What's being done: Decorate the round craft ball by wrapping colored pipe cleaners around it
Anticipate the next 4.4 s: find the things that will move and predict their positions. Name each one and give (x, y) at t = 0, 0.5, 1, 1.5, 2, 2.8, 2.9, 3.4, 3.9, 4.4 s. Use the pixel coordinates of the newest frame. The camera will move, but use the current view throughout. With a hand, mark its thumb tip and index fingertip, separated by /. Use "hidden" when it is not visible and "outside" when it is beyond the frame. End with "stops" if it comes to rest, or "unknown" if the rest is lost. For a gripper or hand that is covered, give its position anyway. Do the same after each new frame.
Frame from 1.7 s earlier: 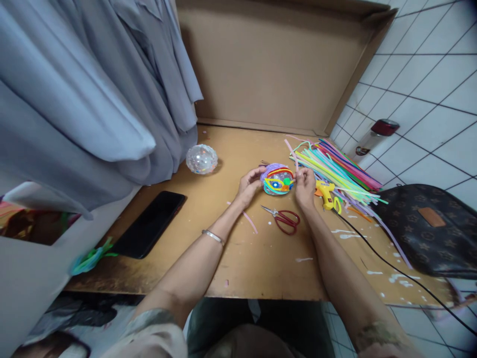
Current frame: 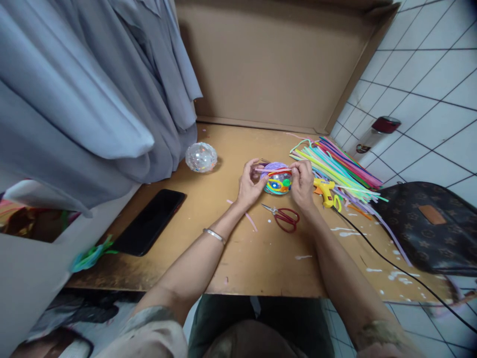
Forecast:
left hand: (272, 177)/(260, 161) (264, 173)/(265, 172) (264, 171)/(264, 175) (265, 174)/(264, 172) (265, 175)/(264, 174) (265, 174)/(262, 173) (264, 174)/(262, 173) (259, 175)/(262, 173) (266, 172)/(263, 173) (276, 181)/(261, 168)
right hand: (295, 166)/(289, 171) (297, 167)/(292, 169) (296, 167)/(292, 169) (298, 167)/(295, 168) (297, 166)/(295, 165) (295, 167)/(293, 166) (295, 167)/(292, 166) (290, 168)/(287, 167) (286, 169)/(284, 169) (281, 170)/(279, 169)

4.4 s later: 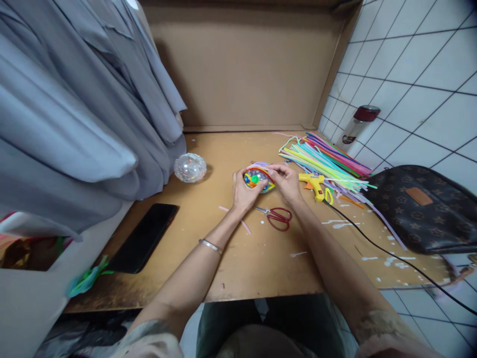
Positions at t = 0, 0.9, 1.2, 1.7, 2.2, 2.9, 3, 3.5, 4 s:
long pale pink pipe cleaner: (260, 166) (260, 168) (260, 167) (261, 166) (265, 158) (269, 156) (269, 157) (266, 159) (260, 162)
left hand: (265, 182)/(249, 171) (260, 179)/(246, 170) (259, 178)/(246, 170) (262, 178)/(243, 168) (255, 175)/(238, 164) (248, 173)/(245, 169) (247, 173)/(245, 170) (237, 171)/(235, 166) (242, 170)/(244, 170)
right hand: (267, 171)/(266, 169) (272, 174)/(264, 172) (271, 176)/(264, 174) (274, 175)/(268, 174) (282, 171)/(280, 170) (285, 169)/(285, 169) (285, 169)/(285, 168) (286, 169)/(284, 168) (281, 171)/(277, 171)

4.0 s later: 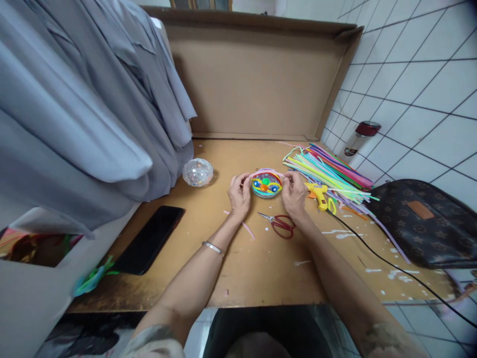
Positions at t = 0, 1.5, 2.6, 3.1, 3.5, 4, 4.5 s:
long pale pink pipe cleaner: (267, 170) (266, 166) (284, 163) (281, 166) (277, 168) (268, 172) (265, 172)
left hand: (249, 177)/(251, 177) (247, 180)/(251, 180) (254, 187)/(250, 171) (258, 189)/(256, 175) (260, 190)/(256, 175) (253, 181)/(253, 175) (254, 179)/(256, 179)
right hand: (286, 179)/(283, 180) (329, 315)/(335, 324) (293, 179)/(288, 183) (290, 179)/(285, 183) (291, 179)/(286, 182) (289, 179)/(284, 179) (285, 180)/(278, 180)

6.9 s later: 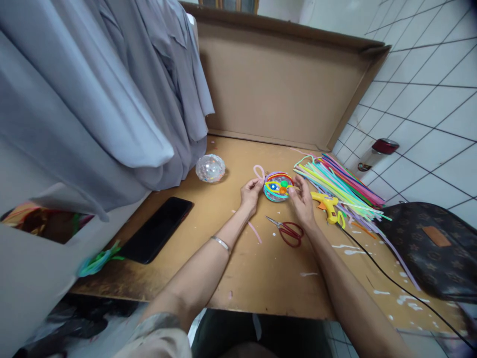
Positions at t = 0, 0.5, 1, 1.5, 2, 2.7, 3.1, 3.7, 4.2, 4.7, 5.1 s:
long pale pink pipe cleaner: (258, 167) (262, 171) (265, 171) (264, 174) (265, 172) (261, 170) (262, 170) (262, 171) (261, 172) (256, 177) (253, 177)
left hand: (265, 180)/(263, 181) (268, 183)/(265, 183) (270, 185)/(265, 187) (271, 187)/(265, 190) (268, 188)/(266, 191) (269, 187)/(263, 188) (271, 187)/(265, 188) (269, 189)/(264, 189) (271, 189)/(265, 185) (269, 189)/(263, 188) (266, 188)/(260, 187)
right hand: (290, 188)/(294, 176) (291, 188)/(293, 179) (290, 189)/(293, 179) (291, 189)/(293, 179) (290, 189)/(292, 180) (286, 191)/(288, 180) (289, 190)/(290, 181) (288, 190)/(290, 181) (288, 190)/(290, 181) (289, 189)/(291, 181) (303, 184)/(301, 179)

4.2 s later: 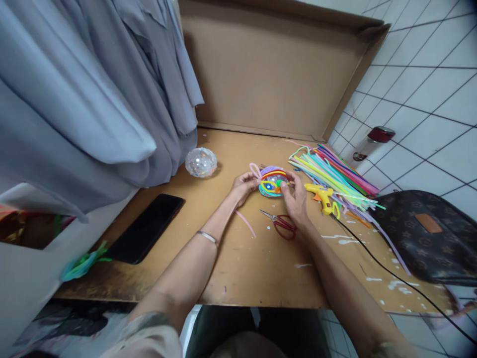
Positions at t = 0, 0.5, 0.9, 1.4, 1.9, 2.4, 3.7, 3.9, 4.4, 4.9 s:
long pale pink pipe cleaner: (253, 165) (248, 170) (246, 171) (244, 171) (245, 171) (236, 170) (239, 165) (239, 164) (240, 164) (248, 161)
left hand: (264, 182)/(259, 178) (262, 182)/(257, 181) (259, 181)/(254, 180) (258, 182)/(253, 179) (259, 182)/(253, 180) (259, 179)/(254, 178) (258, 174)/(253, 178) (258, 175)/(253, 178) (255, 174)/(252, 179) (253, 175)/(250, 187)
right hand: (282, 182)/(283, 173) (283, 181)/(284, 173) (297, 176)/(295, 171) (299, 177)/(297, 173) (299, 176)/(298, 174) (295, 176)/(294, 174) (294, 176)/(293, 174) (293, 176)/(292, 174) (290, 178)/(290, 174) (289, 180)/(285, 174)

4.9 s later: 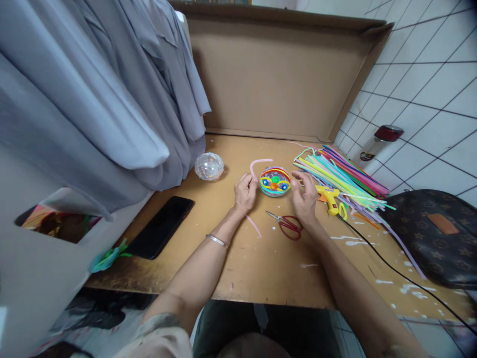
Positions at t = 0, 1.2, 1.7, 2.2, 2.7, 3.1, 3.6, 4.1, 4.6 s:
long pale pink pipe cleaner: (253, 164) (258, 169) (246, 171) (249, 169) (251, 170) (260, 176) (261, 174) stops
left hand: (258, 177)/(255, 189) (261, 178)/(262, 181) (246, 171)/(249, 176) (251, 169)/(253, 175) (254, 168)/(254, 178) (267, 179)/(266, 183) (265, 175)/(265, 179) (264, 172)/(265, 178) (263, 171)/(264, 177)
right hand: (293, 181)/(289, 175) (263, 168)/(261, 171) (258, 179)/(254, 182) (259, 176)/(256, 178) (261, 175)/(261, 179) (264, 172)/(264, 177) (264, 169)/(265, 173) (262, 169)/(259, 174) (261, 170)/(258, 175)

